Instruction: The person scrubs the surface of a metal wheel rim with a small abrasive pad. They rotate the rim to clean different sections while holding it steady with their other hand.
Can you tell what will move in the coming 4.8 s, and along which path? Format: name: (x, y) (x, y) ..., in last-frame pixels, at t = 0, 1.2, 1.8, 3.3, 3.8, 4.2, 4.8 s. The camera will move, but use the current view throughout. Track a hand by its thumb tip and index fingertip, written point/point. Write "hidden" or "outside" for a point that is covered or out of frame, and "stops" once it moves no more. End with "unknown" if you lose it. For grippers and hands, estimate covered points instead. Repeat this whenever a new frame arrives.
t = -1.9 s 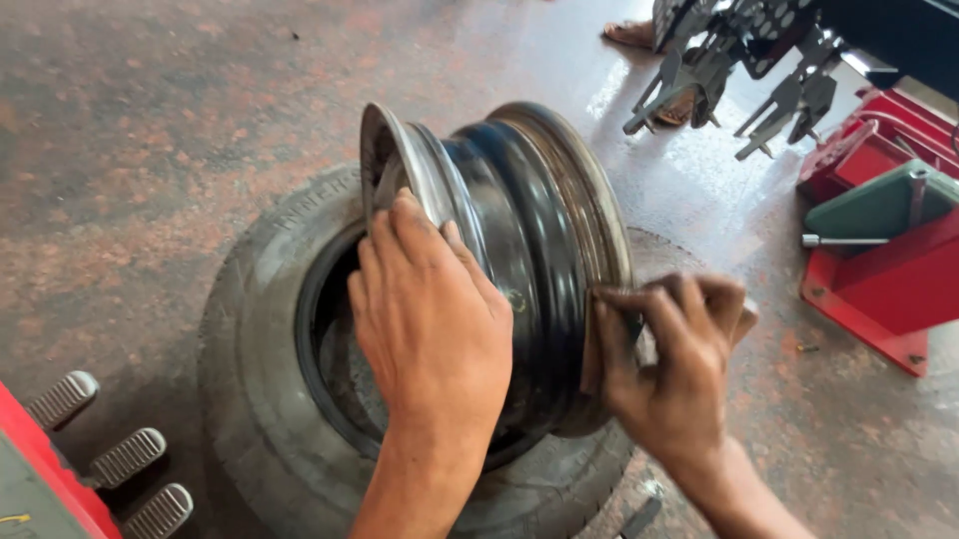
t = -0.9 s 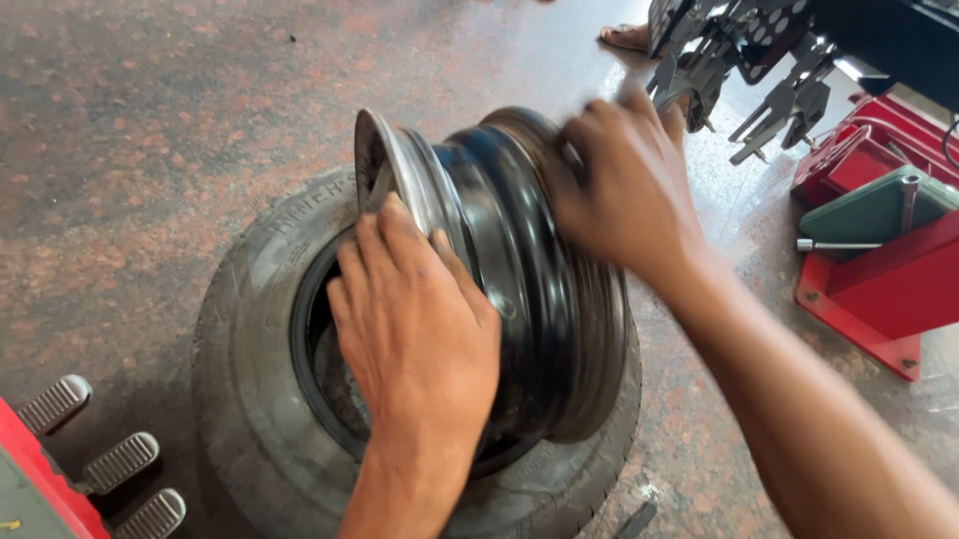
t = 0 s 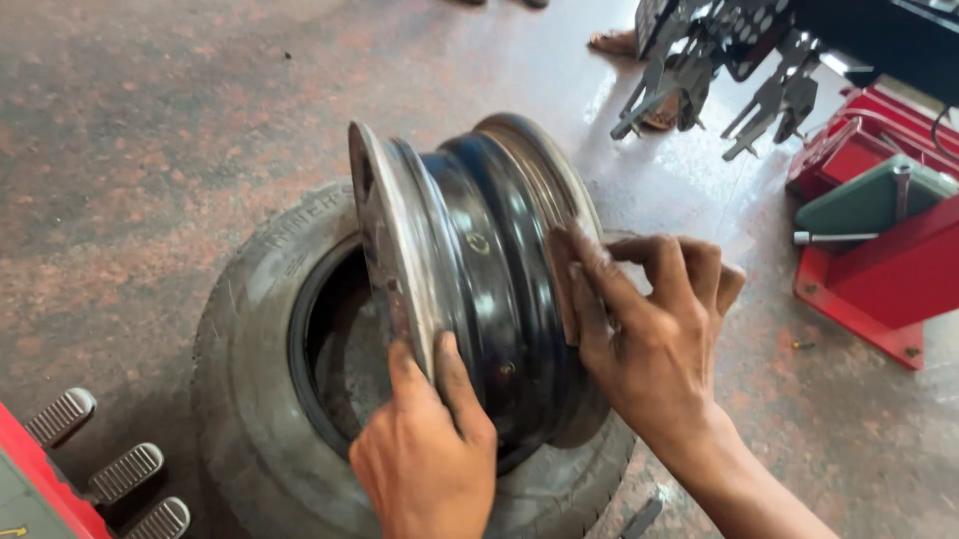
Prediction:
black steel wheel rim: (482, 287) (493, 273) (483, 268) (486, 257) (492, 266) (494, 271) (497, 275)
small brown abrasive pad: (563, 281) (534, 164) (566, 228) (561, 266) (560, 277) (542, 189) (510, 127)
left hand: (454, 342)/(403, 325) (446, 263)/(425, 193) (443, 257)/(423, 189) (447, 264)/(434, 200) (446, 261)/(435, 203) (455, 272)/(441, 211) (458, 267)/(445, 208)
right hand: (568, 261)/(573, 216) (540, 209)/(537, 171) (568, 253)/(551, 208) (565, 296)/(555, 235) (569, 302)/(557, 241) (554, 219)/(537, 183) (538, 169)/(525, 146)

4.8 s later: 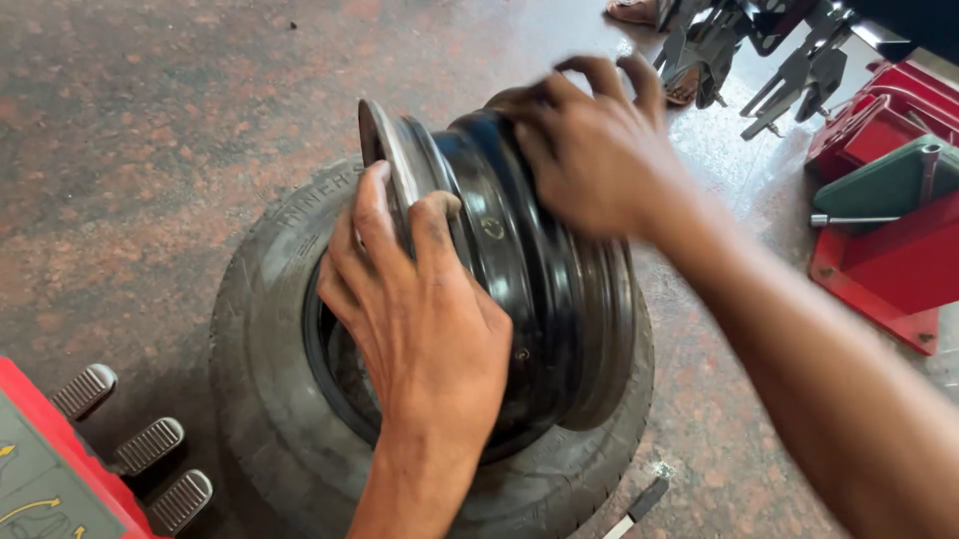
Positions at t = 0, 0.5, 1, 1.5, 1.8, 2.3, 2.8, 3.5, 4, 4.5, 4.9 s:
black steel wheel rim: (498, 269) (499, 283) (502, 292) (508, 269) (507, 277) (504, 276) (502, 281) (496, 276) (487, 277) (497, 279) (495, 274)
small brown abrasive pad: (512, 111) (533, 145) (681, 57) (582, 217) (579, 194) (549, 140) (553, 168) (547, 124) (579, 208) (520, 122) (557, 168)
left hand: (457, 261)/(443, 199) (462, 356)/(409, 328) (480, 272)/(458, 297) (479, 178)/(403, 123) (464, 187)/(405, 96) (452, 200)/(403, 108) (455, 203)/(405, 110) (456, 196)/(416, 119) (456, 197)/(423, 122) (453, 206)/(424, 136) (460, 208)/(426, 135)
right hand: (541, 157)/(528, 131) (552, 203)/(542, 149) (691, 144)/(697, 79) (572, 243)/(579, 184) (575, 219)/(564, 161) (572, 189)/(550, 147) (568, 209)/(554, 156) (547, 164)/(541, 132) (576, 213)/(570, 171) (544, 152)/(538, 125) (580, 239)/(566, 176)

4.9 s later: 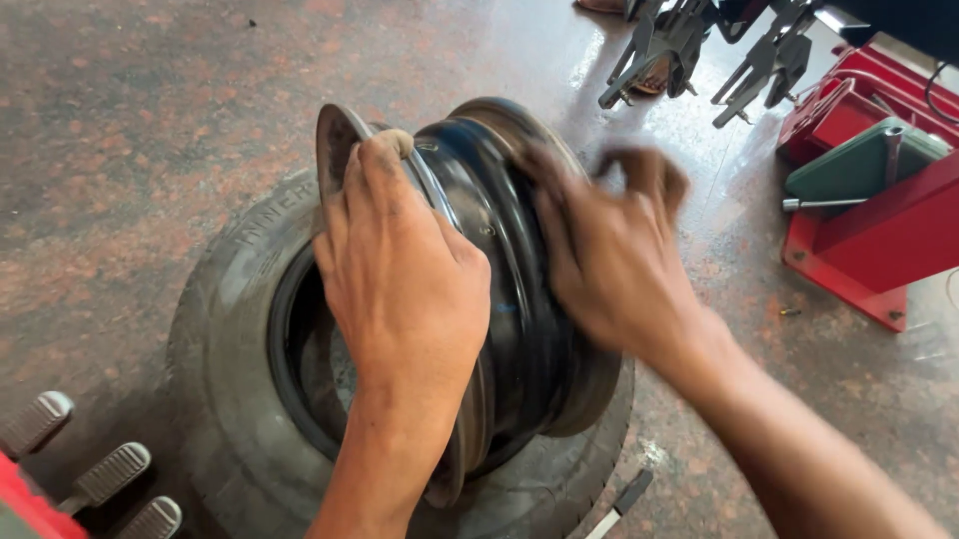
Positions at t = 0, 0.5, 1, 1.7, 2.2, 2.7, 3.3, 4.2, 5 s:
black steel wheel rim: (474, 279) (479, 288) (473, 286) (491, 284) (497, 285) (490, 282) (486, 272) (475, 287) (473, 295)
small brown abrasive pad: (533, 165) (559, 224) (567, 247) (645, 309) (611, 292) (594, 289) (517, 135) (553, 227) (543, 188)
left hand: (433, 213)/(391, 142) (434, 214)/(397, 142) (429, 215)/(403, 156) (569, 373)/(566, 321) (469, 223)/(409, 143) (444, 239)/(414, 154) (452, 279)/(380, 229) (459, 326)/(415, 303) (466, 320)/(406, 255)
right hand: (561, 236)/(544, 172) (577, 259)/(557, 197) (576, 261)/(546, 206) (636, 373)/(633, 321) (611, 308)/(637, 255) (581, 287)/(581, 252) (529, 185)/(516, 146) (563, 263)/(553, 206) (558, 232)/(539, 195)

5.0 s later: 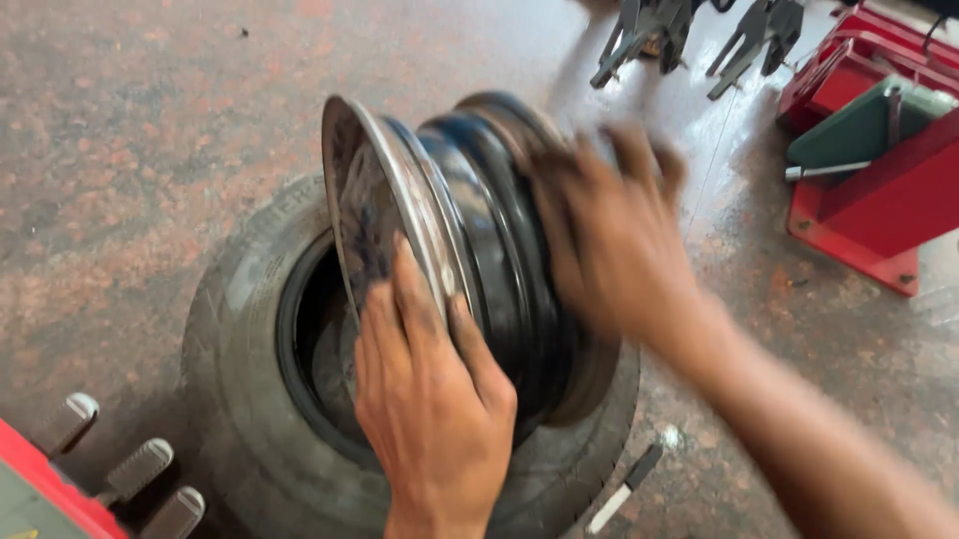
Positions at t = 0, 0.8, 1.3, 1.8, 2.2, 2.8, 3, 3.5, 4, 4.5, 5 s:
black steel wheel rim: (470, 269) (485, 269) (479, 251) (482, 263) (478, 253) (485, 253) (485, 262) (480, 245) (481, 247) (491, 259) (500, 248)
small brown abrasive pad: (539, 165) (578, 164) (509, 94) (491, 100) (547, 118) (591, 310) (571, 213) (596, 306) (585, 274) (547, 161) (697, 314)
left hand: (464, 295)/(403, 231) (474, 320)/(451, 341) (449, 213)/(363, 140) (436, 194)/(356, 119) (434, 195)/(354, 114) (437, 195)/(358, 116) (437, 206)/(360, 126) (477, 366)/(424, 337) (455, 230)/(396, 215) (461, 238)/(398, 219) (474, 246)/(412, 212)
right hand: (555, 209)/(535, 172) (583, 222)/(564, 179) (536, 133)/(525, 125) (516, 142)/(505, 130) (567, 195)/(547, 169) (587, 319)/(581, 267) (592, 290)/(585, 242) (599, 335)/(595, 281) (583, 273)/(575, 225) (556, 193)/(543, 167) (692, 347)/(692, 298)

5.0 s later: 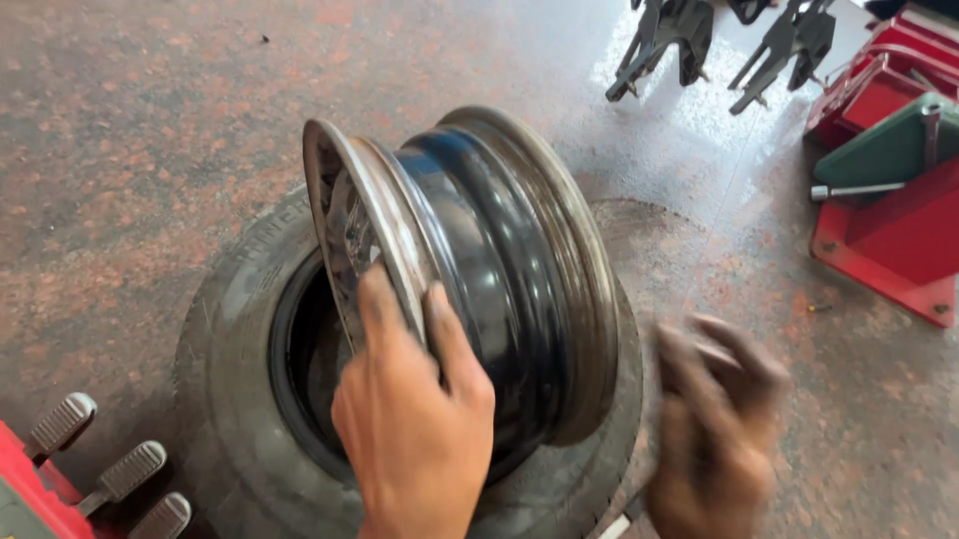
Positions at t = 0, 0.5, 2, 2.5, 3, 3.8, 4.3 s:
black steel wheel rim: (465, 293) (483, 296) (448, 311) (449, 318) (438, 315) (441, 290) (436, 283)
small brown abrasive pad: (677, 359) (631, 356) (521, 173) (522, 177) (483, 185) (472, 121) (497, 160)
left hand: (437, 293)/(378, 258) (454, 285)/(350, 205) outside/(107, 502) outside (133, 463)/(75, 431) (401, 209)/(320, 144) (397, 217)/(316, 154)
right hand: (672, 394)/(672, 343) (654, 376)/(678, 318) (508, 168)/(507, 151) (515, 182)/(511, 155) (479, 200)/(489, 181) (491, 143)/(484, 135) (502, 183)/(488, 160)

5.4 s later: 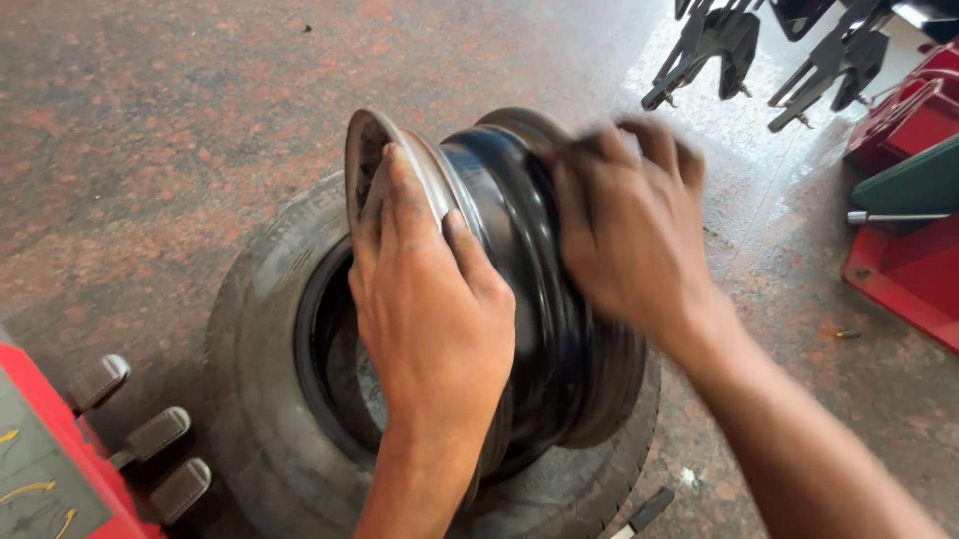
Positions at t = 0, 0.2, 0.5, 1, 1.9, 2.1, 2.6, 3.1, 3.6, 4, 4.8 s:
small brown abrasive pad: (557, 156) (599, 285) (513, 114) (546, 141) (553, 165) (591, 259) (550, 144) (548, 148) (597, 252) (582, 239) (606, 268)
left hand: (456, 220)/(383, 147) (453, 224)/(379, 149) (488, 339)/(421, 268) (471, 231)/(417, 191) (473, 239)/(411, 206) (472, 237)/(415, 204) (477, 245)/(415, 209) (478, 236)/(420, 203) (464, 236)/(417, 209) (461, 233)/(417, 204) (463, 225)/(417, 195)
right hand: (577, 200)/(566, 174) (592, 289)/(580, 227) (543, 135)/(538, 120) (570, 172)/(550, 143) (568, 199)/(553, 167) (595, 287)/(583, 239) (579, 185)/(553, 158) (562, 174)/(540, 149) (614, 252)/(573, 216) (605, 247)/(567, 210) (615, 264)/(574, 226)

